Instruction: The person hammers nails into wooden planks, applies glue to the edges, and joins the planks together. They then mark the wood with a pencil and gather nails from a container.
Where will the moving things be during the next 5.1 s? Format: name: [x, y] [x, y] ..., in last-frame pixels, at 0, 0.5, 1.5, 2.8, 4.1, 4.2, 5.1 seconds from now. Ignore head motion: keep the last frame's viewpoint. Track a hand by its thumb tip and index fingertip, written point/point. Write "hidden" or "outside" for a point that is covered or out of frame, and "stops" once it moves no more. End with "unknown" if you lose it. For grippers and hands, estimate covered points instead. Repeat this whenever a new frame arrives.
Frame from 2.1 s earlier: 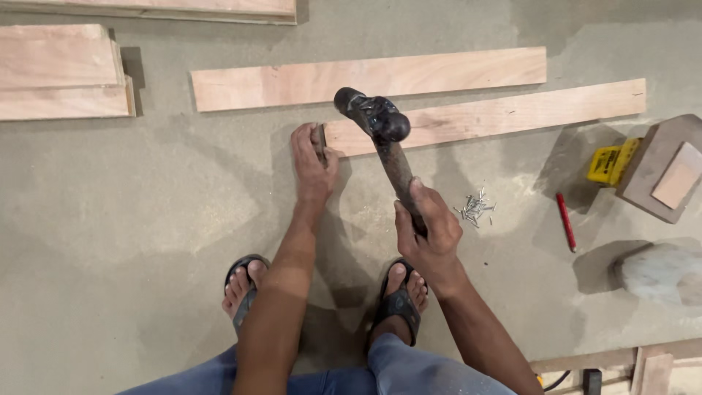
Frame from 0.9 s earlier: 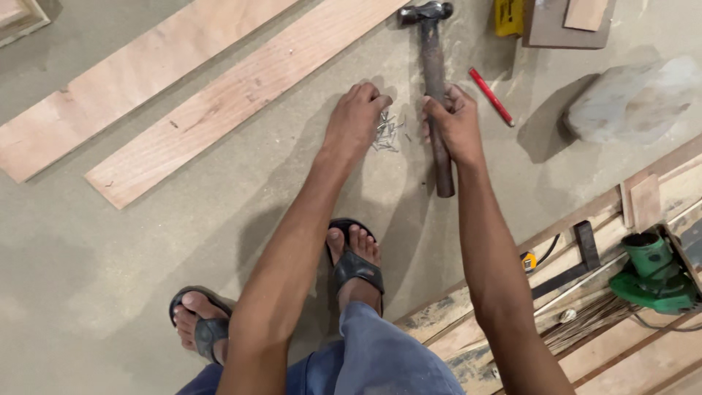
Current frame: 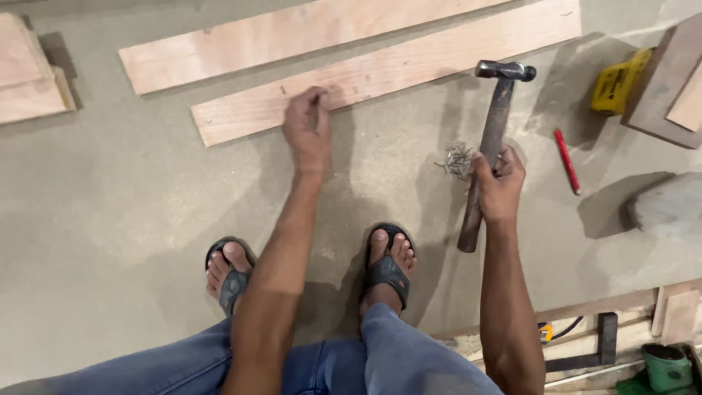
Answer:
ball-peen hammer: [491, 143] [417, 139] [339, 117] [518, 138] [459, 129] [461, 129] [426, 112]
small steel nail: [318, 99] [286, 90] [276, 97] [220, 110] stops
left hand: [325, 100]/[319, 92] [307, 93]/[303, 89] [310, 101]/[304, 92] [439, 161]/[441, 153] [380, 72]/[377, 68] [379, 73]/[376, 70] [382, 77]/[380, 66]
right hand: [475, 152]/[479, 149] [410, 165]/[420, 145] [360, 160]/[355, 115] [498, 147]/[496, 141] [440, 150]/[442, 138] [440, 150]/[442, 139] [423, 145]/[437, 123]

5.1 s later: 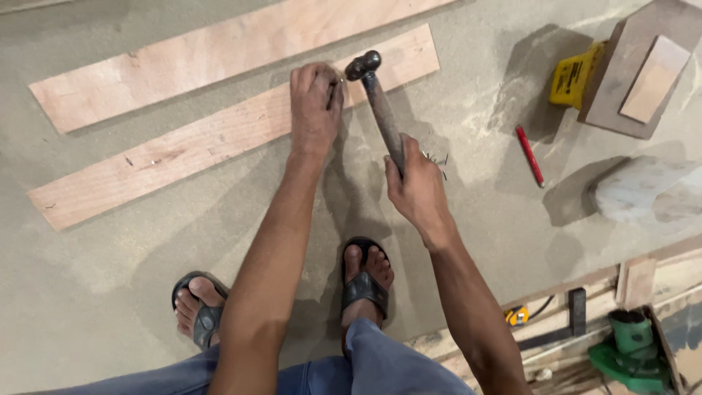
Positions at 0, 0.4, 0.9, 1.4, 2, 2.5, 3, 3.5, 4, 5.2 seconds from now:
ball-peen hammer: [386, 126] [382, 126] [466, 175] [471, 194] stops
plain wooden plank: [236, 47] [236, 47] [236, 47] [236, 47] [236, 47] [236, 47] [236, 47] [238, 33] [262, 30] [261, 37]
brown wooden lid with block handle: [642, 72] [642, 72] [642, 72] [642, 72] [561, 69] [605, 75] [607, 82] [610, 76] stops
yellow glue tub: [576, 79] [576, 79] [576, 79] [576, 79] [503, 96] [547, 89] [536, 84] stops
left hand: [338, 86]/[335, 76] [312, 91]/[317, 61] [346, 112]/[325, 64] [442, 110]/[444, 78] [490, 62]/[504, 69] [520, 62]/[500, 56] [395, 29]/[400, 4] [273, 47]/[279, 23] [274, 66]/[276, 30] [224, 76]/[226, 47]
right hand: [387, 157]/[399, 133] [382, 157]/[395, 138] [453, 202]/[473, 184] [591, 94]/[590, 86] [500, 109]/[576, 71] [583, 80]/[609, 87] [593, 55]/[636, 7] [492, 100]/[552, 74] [482, 125]/[516, 103] outside

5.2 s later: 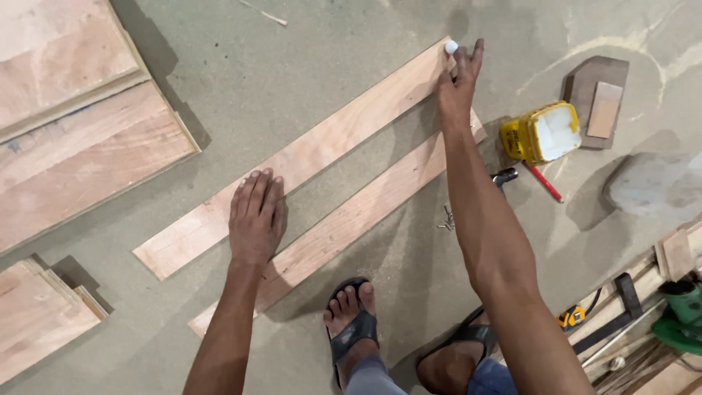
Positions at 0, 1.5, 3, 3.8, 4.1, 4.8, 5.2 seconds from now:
plain wooden plank: [302, 159] [302, 159] [297, 157] [318, 139] stops
left hand: [280, 199]/[278, 177] [282, 197]/[277, 178] [266, 205]/[245, 182] [293, 197]/[276, 174] [287, 195]/[277, 177] stops
right hand: [444, 64]/[452, 26] [324, 173]/[321, 114] [516, 176]/[528, 148] [465, 113]/[485, 67] [456, 79]/[466, 30] [376, 149]/[397, 95] [342, 171]/[345, 154]

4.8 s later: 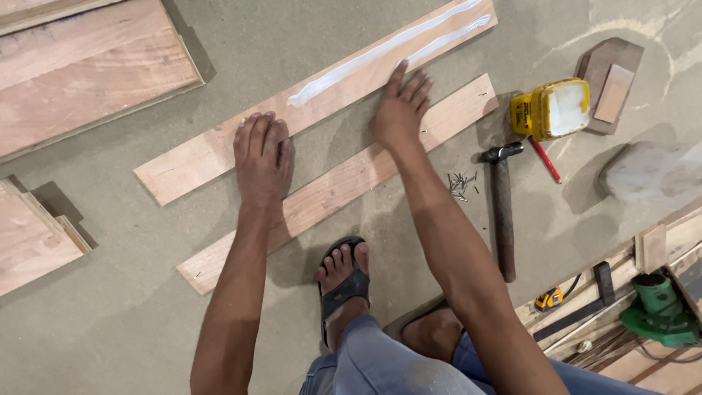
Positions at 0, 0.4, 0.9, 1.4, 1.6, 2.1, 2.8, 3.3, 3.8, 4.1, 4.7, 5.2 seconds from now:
plain wooden plank: [320, 97] [320, 97] [320, 97] [320, 97] [320, 97] [364, 74] [359, 73] [401, 59] [450, 50] [432, 51] stops
left hand: [286, 142]/[279, 122] [285, 142]/[278, 122] [305, 129]/[301, 112] [314, 126]/[312, 108] [325, 116]/[322, 95] [277, 128]/[254, 91] [281, 126]/[256, 92] [279, 138]/[250, 102] [334, 129]/[315, 93] [320, 143]/[305, 111] [311, 141]/[317, 118] [292, 150]/[295, 110]
right hand: [383, 106]/[411, 50] [347, 123]/[350, 108] [524, 146]/[552, 131] [530, 133]/[564, 122] [449, 109]/[467, 72] [380, 64]/[437, 26] [316, 134]/[332, 89] [518, 134]/[555, 108] [528, 144]/[554, 123] [537, 167]/[553, 137] [440, 38]/outside [383, 83]/[387, 17]

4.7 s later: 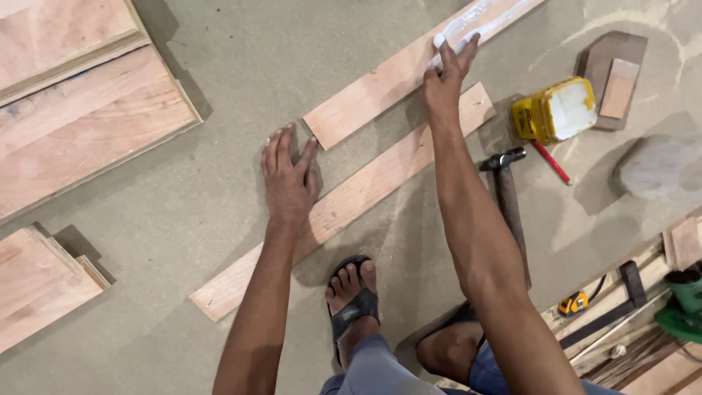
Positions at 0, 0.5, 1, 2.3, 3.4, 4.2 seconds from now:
left hand: [311, 164]/[315, 141] [293, 174]/[292, 136] [289, 170]/[285, 131] [288, 170]/[291, 144] [299, 170]/[299, 136] [324, 157]/[285, 122]
right hand: [429, 53]/[443, 7] [376, 102]/[372, 40] [329, 142]/[321, 87] [530, 136]/[574, 130] [345, 147]/[374, 87] [401, 127]/[418, 79]

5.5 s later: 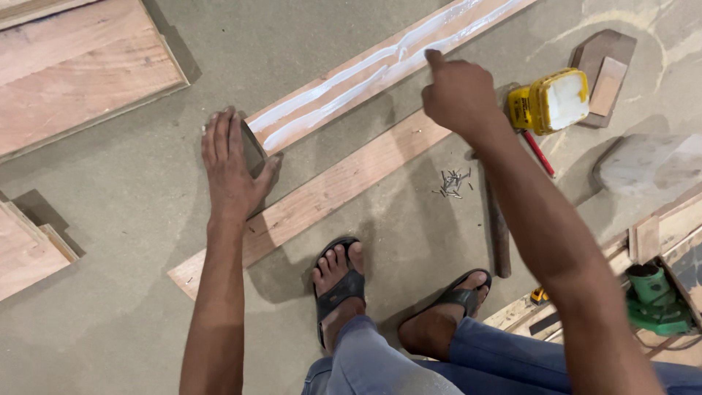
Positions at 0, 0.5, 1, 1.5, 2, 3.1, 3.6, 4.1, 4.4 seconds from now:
wooden plank with tree print on one side: [331, 189] [344, 181] [368, 162] [365, 171] [372, 166] [373, 169] [365, 178] [379, 151] [367, 150]
plain wooden plank: [400, 57] [334, 75] stops
brown wooden lid with block handle: [602, 79] [602, 79] [602, 79] [602, 79] [602, 79] [602, 79] [602, 79] [601, 72] [627, 90]
left hand: [279, 162]/[237, 115] [329, 218]/[314, 180] [327, 174]/[336, 185] [333, 175]/[337, 187] [334, 175]/[338, 190] [334, 175]/[341, 191] [328, 181]/[330, 195] [351, 199]/[353, 164] [350, 194]/[355, 155]
right hand: [432, 91]/[430, 55] [466, 146]/[458, 104] [421, 141]/[452, 90] [417, 171]/[425, 135] [432, 177]/[422, 132] [480, 129]/[490, 73] [471, 143]/[475, 129] [567, 85]/[638, 64] [587, 90]/[644, 72]

